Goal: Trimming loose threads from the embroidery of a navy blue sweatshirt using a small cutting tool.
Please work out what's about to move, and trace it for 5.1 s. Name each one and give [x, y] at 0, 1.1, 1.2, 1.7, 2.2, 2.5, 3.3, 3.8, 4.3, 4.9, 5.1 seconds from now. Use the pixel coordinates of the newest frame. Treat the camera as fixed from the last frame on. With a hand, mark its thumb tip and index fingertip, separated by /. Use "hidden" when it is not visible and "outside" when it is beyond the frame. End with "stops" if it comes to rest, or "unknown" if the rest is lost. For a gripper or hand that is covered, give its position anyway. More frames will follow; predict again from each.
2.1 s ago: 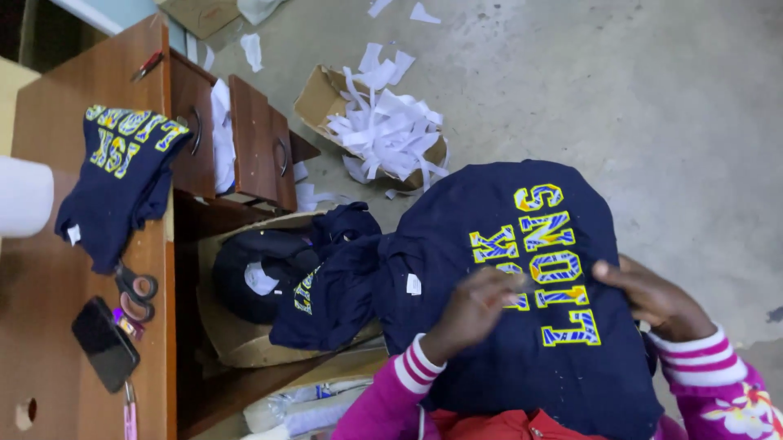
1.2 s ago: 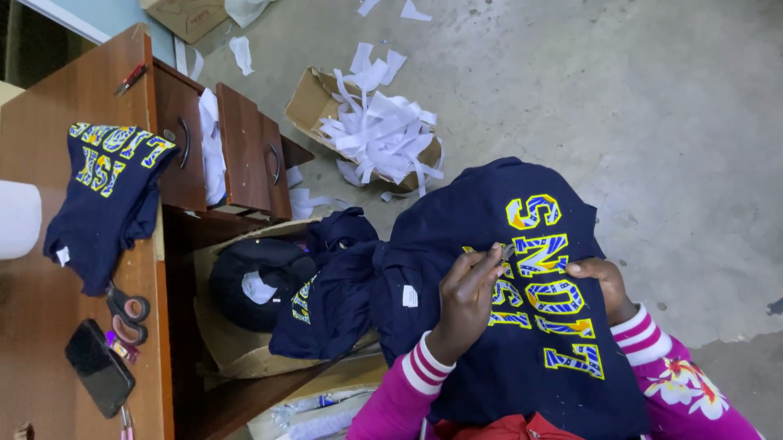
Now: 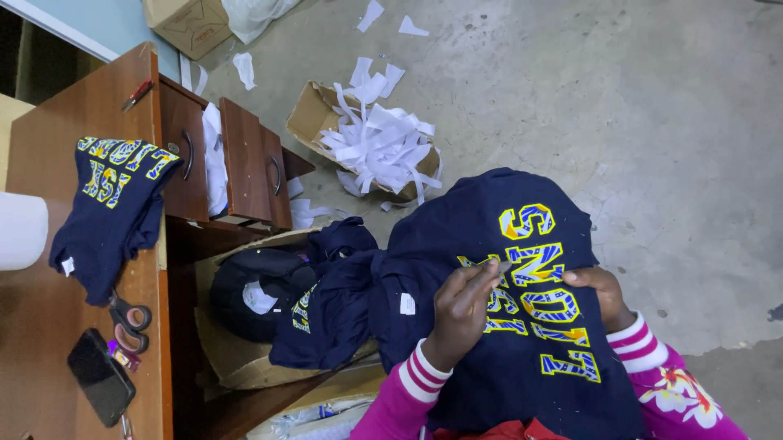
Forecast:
small metal thread snips: [502, 268] hidden hidden hidden [329, 365] [310, 378] outside hidden hidden hidden hidden
navy ISK LIONS sweatshirt: [514, 303] [478, 277] [479, 278] [451, 314] stops
navy ISK LIONS sweatshirt: [321, 317] [321, 317] [308, 301] [243, 319] [325, 334] [269, 345] [229, 424] [280, 391] [333, 395] [344, 404] [341, 366]
left hand: [499, 280]/[496, 257] [339, 278]/[344, 270] [318, 296]/[315, 292] [174, 310]/[160, 283] [336, 359]/[323, 371] [300, 382]/[308, 359] [219, 438]/[221, 429] [253, 413]/[245, 403] [282, 405]/[279, 379] outside/[416, 424] outside/[393, 420]
right hand: [558, 285]/[532, 263] [503, 315]/[488, 257] [501, 325]/[471, 288] [508, 337]/[474, 308] [487, 358]/[465, 341] [350, 389]/[317, 335] [218, 293]/[243, 295] [303, 274]/[297, 282] [366, 332]/[373, 339] [301, 360]/[334, 342] [317, 282]/[335, 289]

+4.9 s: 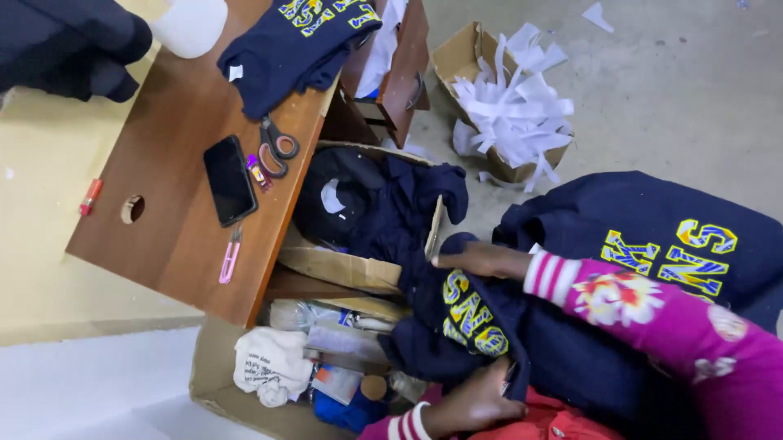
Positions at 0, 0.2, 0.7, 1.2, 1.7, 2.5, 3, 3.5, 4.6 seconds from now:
small metal thread snips: hidden hidden [638, 436] [705, 401] [716, 354] [725, 311] [737, 317] [741, 318] [761, 325]
navy ISK LIONS sweatshirt: [462, 315] [466, 283] [673, 315] [706, 302] [701, 312] [695, 302] [701, 299] [717, 298] [744, 298]
left hand: [527, 409]/[524, 367] [501, 381]/[486, 354] outside [709, 413]/[706, 420] [711, 362]/[727, 313] [718, 318]/[734, 297] [720, 316]/[741, 303] [726, 316]/[751, 306] [749, 321]/[775, 319]
right hand: [431, 259]/[448, 262] [470, 200]/[479, 215] outside/[781, 263] [727, 360]/[717, 323] [774, 332]/[754, 313] [766, 324]/[749, 317] [773, 324]/[756, 319] outside/[768, 313] outside

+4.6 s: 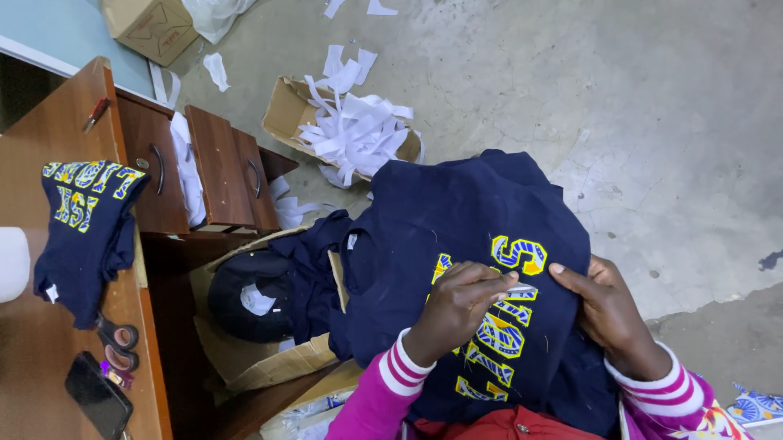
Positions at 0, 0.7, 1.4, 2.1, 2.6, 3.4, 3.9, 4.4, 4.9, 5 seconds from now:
small metal thread snips: [511, 290] [505, 288] [506, 289] [500, 285] [505, 289] [505, 289] [472, 269] [473, 284] [467, 273] [466, 273]
left hand: [503, 291]/[516, 279] [493, 291]/[503, 272] [495, 293]/[508, 277] [497, 295]/[494, 272] [504, 298]/[503, 274] [497, 299]/[502, 277] [475, 276]/[467, 250] [474, 291]/[473, 267] [457, 280]/[466, 262] [457, 278]/[468, 264]
right hand: [551, 265]/[533, 257] [551, 268]/[532, 248] [552, 268]/[533, 251] [550, 273]/[534, 254] [550, 276]/[533, 256] [552, 274]/[537, 254] [566, 270]/[533, 248] [527, 331]/[516, 298] [547, 307]/[542, 293] [545, 321]/[540, 300]

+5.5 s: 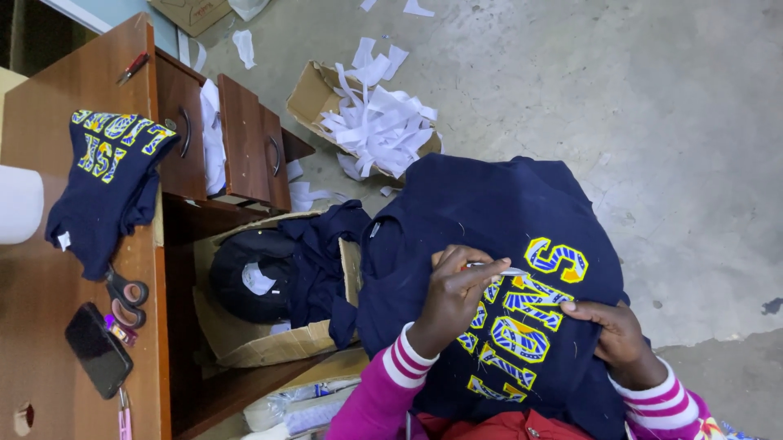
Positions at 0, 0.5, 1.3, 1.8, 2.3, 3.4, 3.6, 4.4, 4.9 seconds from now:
small metal thread snips: [502, 269] [489, 286] [495, 284] [448, 295] [458, 301] [485, 281] [487, 278] [482, 300] [472, 295]
left hand: [492, 273]/[508, 259] [483, 290]/[490, 273] [490, 289]/[494, 270] [457, 292]/[463, 275] [463, 303]/[461, 284] [481, 284]/[485, 272] [479, 281]/[484, 271] [480, 304]/[482, 291] [469, 301]/[472, 285]
right hand: [574, 325]/[567, 306] [567, 304]/[541, 277] [570, 307]/[545, 271] [541, 296]/[529, 272] [518, 287]/[501, 283] [536, 304]/[525, 289] [536, 306]/[526, 289] [532, 284]/[517, 283] [533, 284]/[511, 286]

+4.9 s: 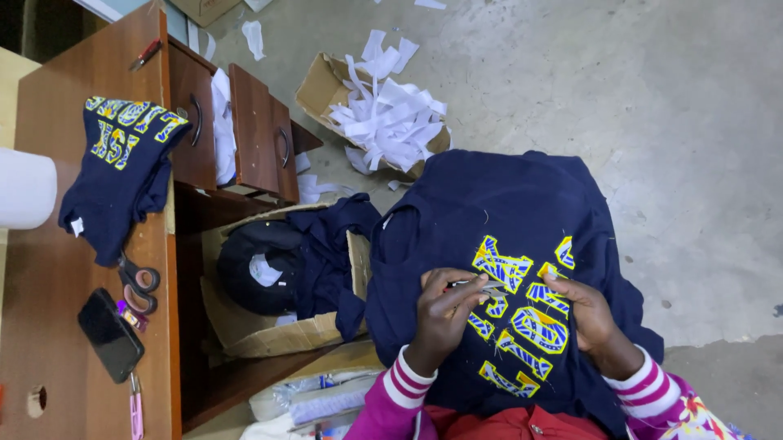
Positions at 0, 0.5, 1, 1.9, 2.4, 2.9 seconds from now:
small metal thread snips: [485, 287] [504, 306] [513, 307] [509, 302] [510, 312] [515, 317]
left hand: [481, 293]/[485, 277] [502, 314]/[503, 296] [513, 318]/[516, 300] [502, 304]/[510, 294] [505, 319]/[509, 304] [513, 318]/[521, 312]
right hand: [544, 278]/[521, 280] [546, 287]/[527, 275] [545, 287]/[529, 273] [549, 291]/[543, 266] [551, 292]/[542, 273] [550, 293]/[536, 276]

